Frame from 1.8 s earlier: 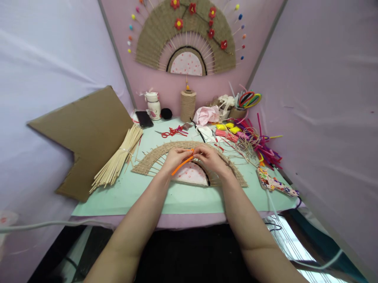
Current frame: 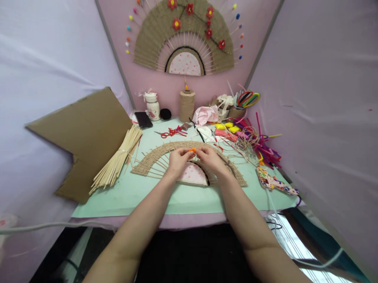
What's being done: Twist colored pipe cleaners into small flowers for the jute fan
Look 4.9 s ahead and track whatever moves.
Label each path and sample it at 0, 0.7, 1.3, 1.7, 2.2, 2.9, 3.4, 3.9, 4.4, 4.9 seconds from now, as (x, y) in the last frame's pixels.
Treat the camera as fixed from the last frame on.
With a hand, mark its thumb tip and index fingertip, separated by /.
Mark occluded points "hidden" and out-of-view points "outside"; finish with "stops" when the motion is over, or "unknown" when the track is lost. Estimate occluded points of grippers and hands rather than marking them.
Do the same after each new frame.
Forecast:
left hand: (194, 152)/(194, 151) (191, 150)/(190, 151) (195, 153)/(196, 152) (193, 150)/(192, 149) (194, 150)/(193, 152) (190, 148)/(187, 147) (189, 148)/(187, 147) (193, 150)/(191, 151) stops
right hand: (195, 150)/(198, 156) (195, 151)/(192, 150) (196, 151)/(201, 156) (195, 150)/(194, 153) (196, 150)/(196, 153) (190, 154)/(192, 151) (193, 152)/(192, 152) (196, 149)/(192, 150) (196, 148)/(197, 146) (196, 153)/(191, 151)

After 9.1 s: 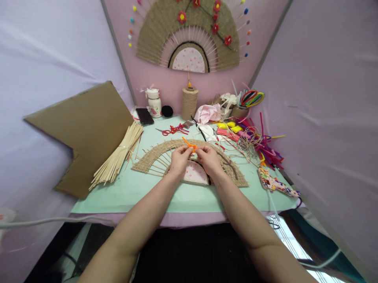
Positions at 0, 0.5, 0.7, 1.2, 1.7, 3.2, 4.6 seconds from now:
orange pipe cleaner: (193, 146) (199, 155) (201, 154) (202, 153) (193, 148) stops
left hand: (194, 147)/(194, 148) (201, 156)/(201, 157) (202, 159)/(201, 159) (204, 157)/(203, 154) (196, 149)/(195, 150) (194, 152)/(195, 151) (194, 149)/(194, 147)

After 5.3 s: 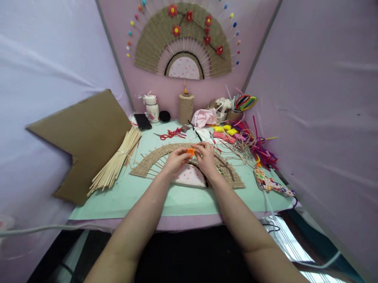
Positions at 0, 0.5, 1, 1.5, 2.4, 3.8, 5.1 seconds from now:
orange pipe cleaner: (191, 152) (190, 150) (184, 150) (180, 156) (191, 162) stops
thin wire piece: hidden hidden hidden hidden (190, 127) (183, 146) (185, 148)
left hand: (193, 154)/(191, 150) (190, 151)/(190, 150) (187, 150)/(186, 148) (186, 156)/(184, 157) (185, 149)/(186, 151) (182, 145)/(182, 147) (186, 146)/(183, 147)
right hand: (196, 150)/(192, 146) (196, 150)/(193, 149) (200, 135)/(199, 136) (189, 136)/(188, 135) (190, 127)/(192, 131) (186, 149)/(185, 150) (186, 149)/(188, 154)

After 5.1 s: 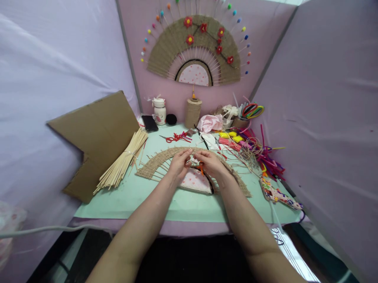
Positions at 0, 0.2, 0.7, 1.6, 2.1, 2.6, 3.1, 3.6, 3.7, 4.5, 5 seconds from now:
left hand: (194, 150)/(192, 151) (192, 149)/(189, 151) (192, 150)/(185, 146) (195, 155)/(193, 152) (199, 157)/(200, 154) (198, 156)/(198, 156) (193, 152)/(192, 151) (194, 152)/(193, 151) (195, 152)/(194, 151) (197, 155)/(195, 155) (196, 157)/(199, 157)
right hand: (195, 153)/(195, 158) (195, 153)/(195, 157) (195, 153)/(194, 157) (204, 153)/(205, 155) (201, 155)/(202, 158) (199, 155)/(200, 159) (201, 153)/(198, 150) (195, 154)/(193, 150) (195, 153)/(193, 150) (198, 152)/(195, 153) (197, 156)/(195, 158)

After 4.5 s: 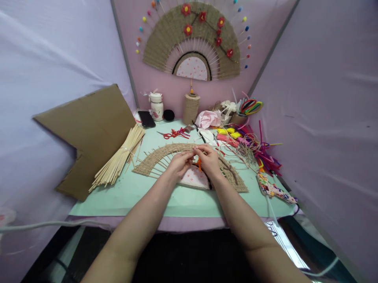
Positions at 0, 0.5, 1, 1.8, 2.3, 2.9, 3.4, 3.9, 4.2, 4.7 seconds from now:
orange pipe cleaner: (199, 163) (199, 163) (199, 163) (199, 163) (199, 163) (199, 163) (213, 160) (206, 146) (207, 147) (210, 148)
thin wire piece: (194, 150) (193, 151) (192, 151) (197, 150) (194, 149) (209, 144) (210, 142) (205, 144) (203, 145) (201, 146)
left hand: (195, 151)/(193, 152) (194, 153)/(197, 153) (188, 151)/(189, 151) (194, 153)/(198, 151) (191, 151)/(193, 153) (196, 158)/(196, 156) (203, 159)/(206, 159) (194, 150)/(194, 148) (200, 151)/(196, 149) (197, 148)/(194, 148)
right hand: (196, 149)/(194, 149) (195, 153)/(193, 154) (193, 155)/(192, 150) (198, 151)/(196, 154) (194, 152)/(193, 150) (210, 144)/(208, 146) (212, 142)/(210, 144) (206, 144)/(204, 146) (202, 146)/(201, 148) (203, 145)/(202, 147)

